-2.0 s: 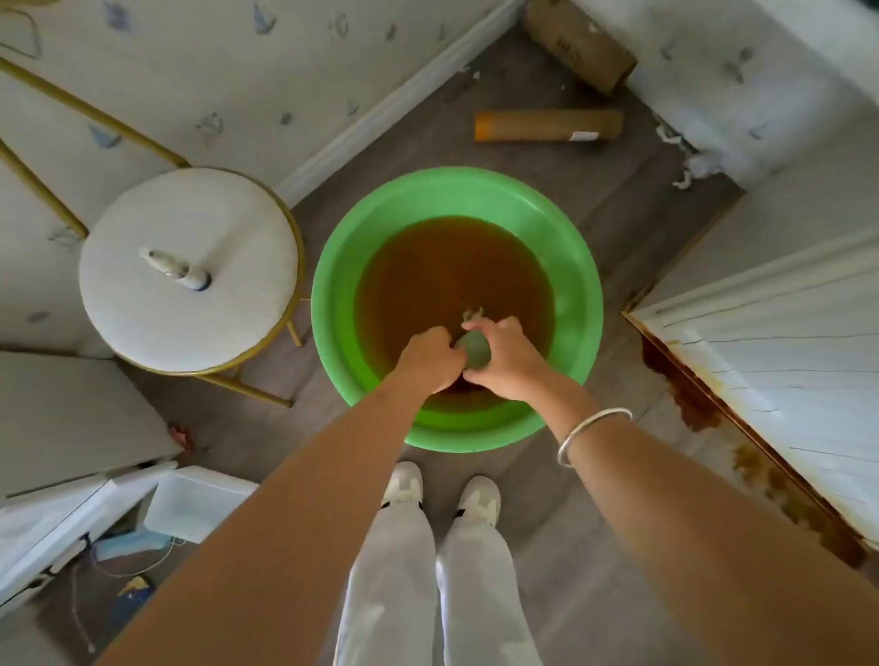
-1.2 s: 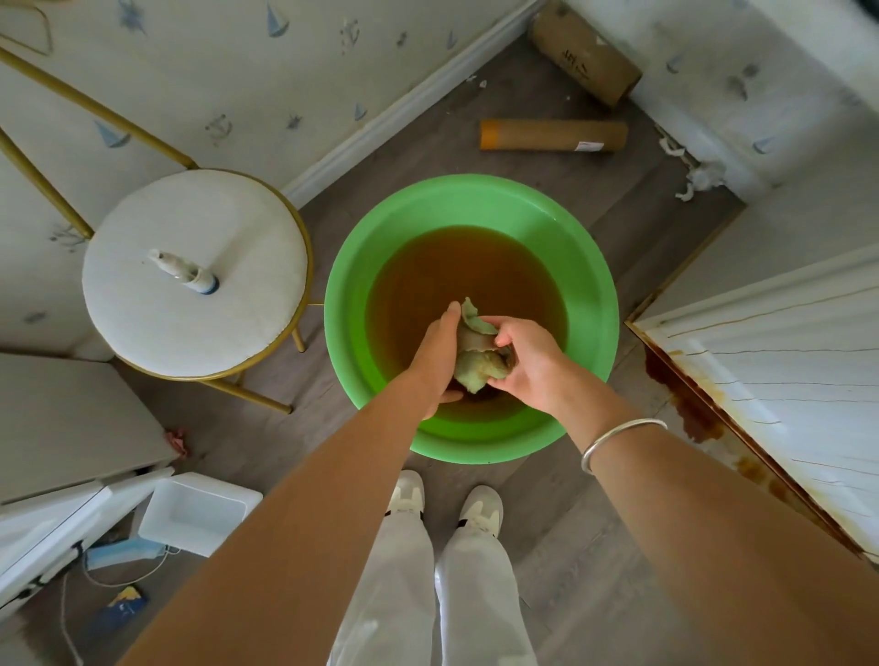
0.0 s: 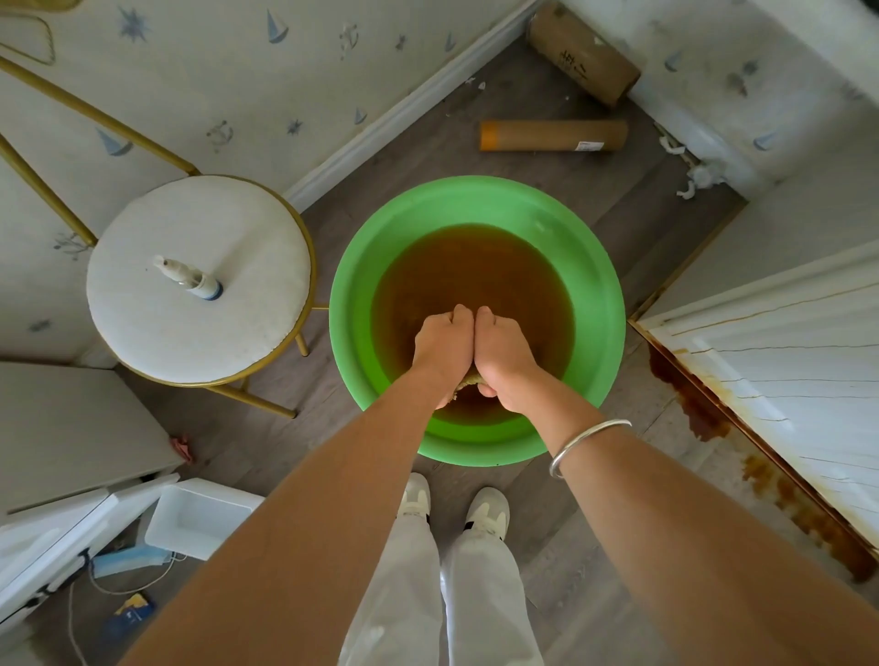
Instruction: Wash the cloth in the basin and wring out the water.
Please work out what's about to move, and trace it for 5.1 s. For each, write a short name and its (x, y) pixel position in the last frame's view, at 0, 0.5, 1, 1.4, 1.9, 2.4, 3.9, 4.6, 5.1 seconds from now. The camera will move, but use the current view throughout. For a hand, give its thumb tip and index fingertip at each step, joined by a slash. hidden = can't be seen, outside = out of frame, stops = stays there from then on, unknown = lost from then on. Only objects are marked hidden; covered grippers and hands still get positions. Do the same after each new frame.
green and grey cloth: (468, 380) (481, 358) (487, 329) (482, 344) (482, 337) (478, 326) (477, 333) (519, 254) hidden
left hand: (463, 310)/(474, 337) (471, 342)/(458, 328) (432, 319)/(424, 290) (456, 357)/(473, 340) (461, 305)/(472, 318) (489, 293)/(482, 284) (467, 283)/(481, 308) (556, 162)/(573, 193) (483, 143)/(493, 171)
right hand: (483, 308)/(461, 333) (507, 324)/(512, 357) (531, 320)/(532, 292) (495, 378)/(483, 341) (485, 303)/(467, 318) (487, 274)/(467, 290) (453, 357)/(468, 342) (486, 294)/(482, 300) (510, 280)/(531, 302)

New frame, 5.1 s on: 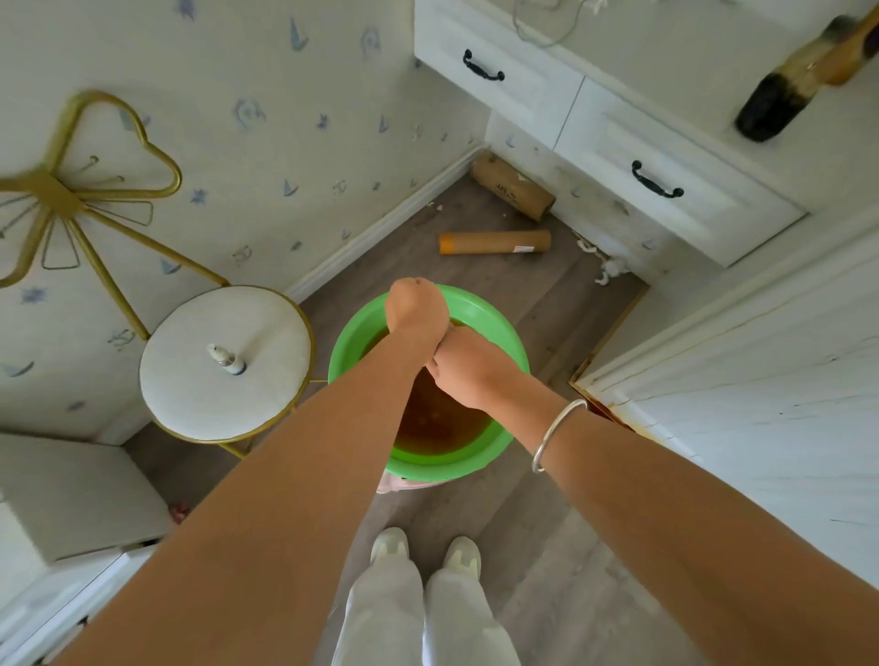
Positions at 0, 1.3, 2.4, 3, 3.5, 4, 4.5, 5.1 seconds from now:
left hand: (413, 284)/(422, 293) outside unknown
right hand: (430, 347)/(441, 358) outside unknown

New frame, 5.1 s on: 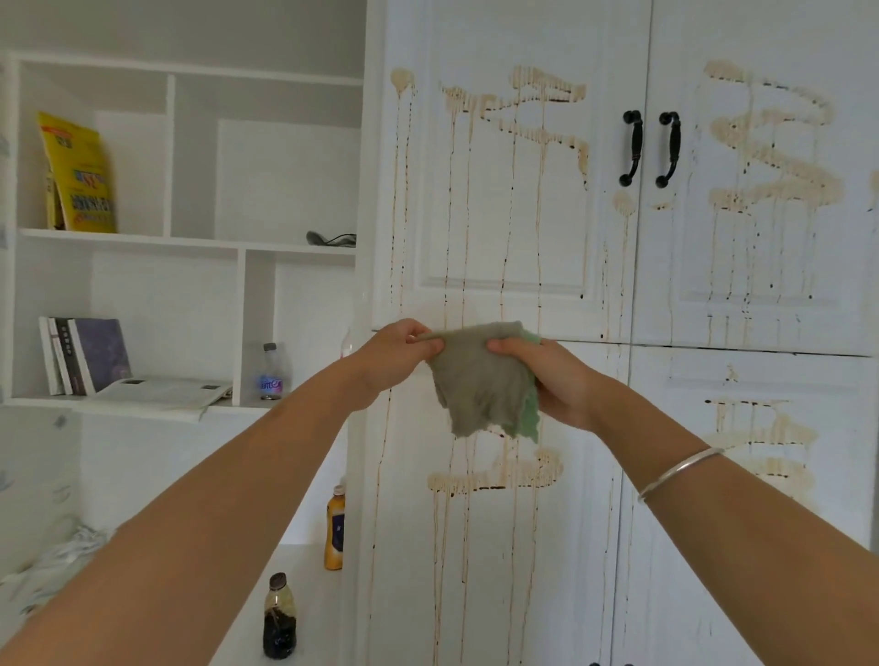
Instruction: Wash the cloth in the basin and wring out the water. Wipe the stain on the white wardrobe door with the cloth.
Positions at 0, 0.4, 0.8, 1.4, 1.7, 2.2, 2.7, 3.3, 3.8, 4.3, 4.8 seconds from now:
green and grey cloth: (485, 379) (434, 304) (439, 255) (457, 247) (411, 225) (410, 156) (411, 103) (451, 98) (484, 96) (540, 89) (498, 92)
left hand: (441, 342)/(438, 345) (404, 246)/(402, 241) (427, 217)/(416, 223) (378, 184)/(387, 207) (371, 178)/(377, 202) (374, 160)/(373, 181) (379, 124)/(380, 151) (390, 130)/(378, 157) (383, 130)/(374, 159) (452, 124)/(434, 151) (453, 129)/(438, 150)
right hand: (484, 346)/(476, 350) (448, 273)/(437, 284) (458, 226)/(447, 241) (434, 253)/(435, 237) (392, 242)/(383, 211) (392, 175)/(386, 137) (394, 113)/(382, 76) (430, 106)/(432, 72) (462, 102)/(467, 63) (518, 97)/(526, 58) (479, 96)/(479, 54)

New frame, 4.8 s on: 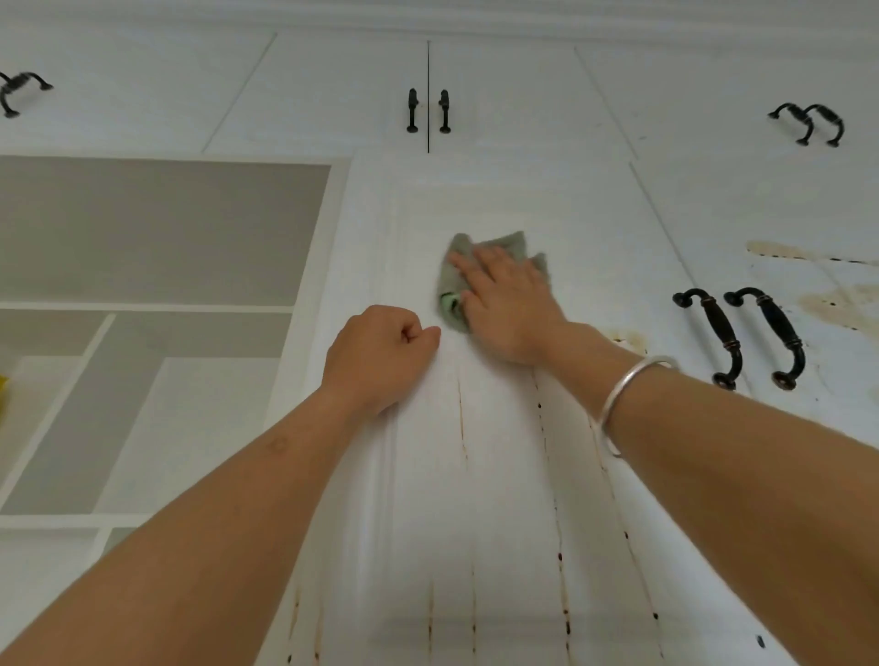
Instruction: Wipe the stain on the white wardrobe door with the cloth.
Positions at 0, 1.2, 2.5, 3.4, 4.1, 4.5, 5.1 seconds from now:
green and grey cloth: (490, 280) (457, 349) (564, 378) (591, 438) (620, 468) (455, 430) (337, 575)
left hand: (429, 325)/(406, 354) (392, 317)/(376, 355) (403, 348)/(373, 384) (407, 366)/(378, 409) (395, 419)/(365, 459) (371, 392)/(350, 443) (364, 421)/(329, 468)
right hand: (464, 284)/(458, 242) (419, 370)/(420, 316) (530, 401)/(530, 338) (575, 473)/(533, 397) (587, 495)/(578, 415) (419, 456)/(422, 386) (296, 630)/(281, 543)

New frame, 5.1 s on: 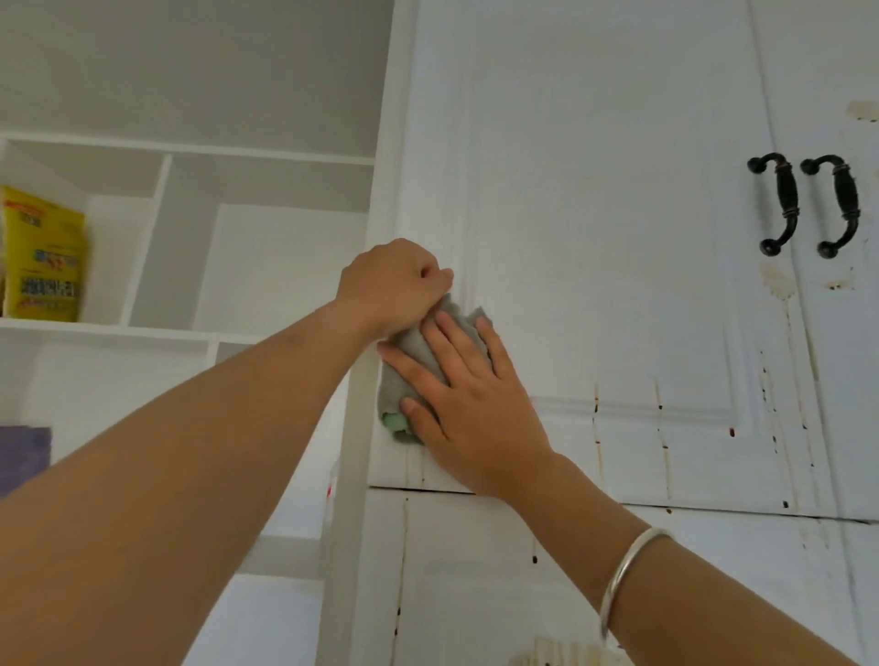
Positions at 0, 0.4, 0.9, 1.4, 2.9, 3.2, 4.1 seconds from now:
green and grey cloth: (431, 368) (415, 438) (557, 462) (514, 467) (699, 384) (569, 323) (419, 313)
left hand: (446, 264)/(420, 298) (440, 280)/(419, 313) (448, 302)/(423, 331) (463, 337)/(437, 353) (540, 362)/(514, 392) (454, 401)/(419, 432) (445, 409)/(414, 434)
right hand: (407, 396)/(388, 346) (405, 469)/(379, 420) (539, 490)/(522, 429) (493, 494)/(478, 433) (673, 407)/(675, 344) (541, 349)/(533, 293) (405, 339)/(369, 298)

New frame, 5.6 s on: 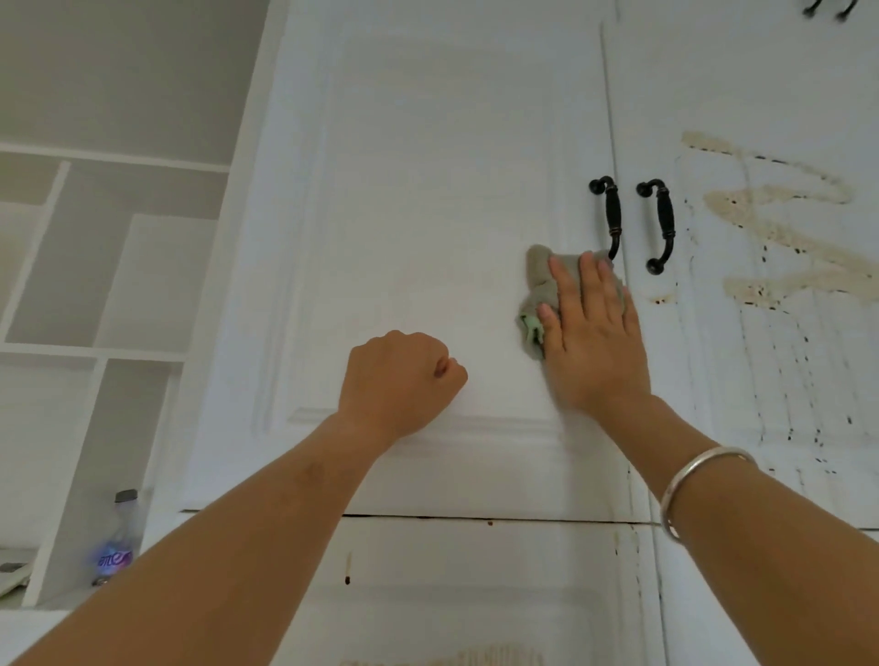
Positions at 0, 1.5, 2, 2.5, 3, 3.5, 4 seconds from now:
green and grey cloth: (570, 303) (607, 387) (563, 480) (301, 442) (271, 365) (313, 363) (334, 343)
left hand: (443, 356)/(418, 375) (445, 356)/(423, 377) (452, 363)/(421, 388) (309, 323)/(282, 354) (249, 261)/(229, 305) (280, 363)/(249, 390) (284, 338)/(238, 363)
right hand: (550, 308)/(564, 259) (583, 396)/(590, 332) (540, 497)/(542, 426) (267, 456)/(244, 402) (241, 380)/(241, 326) (289, 382)/(271, 328) (318, 363)/(301, 312)

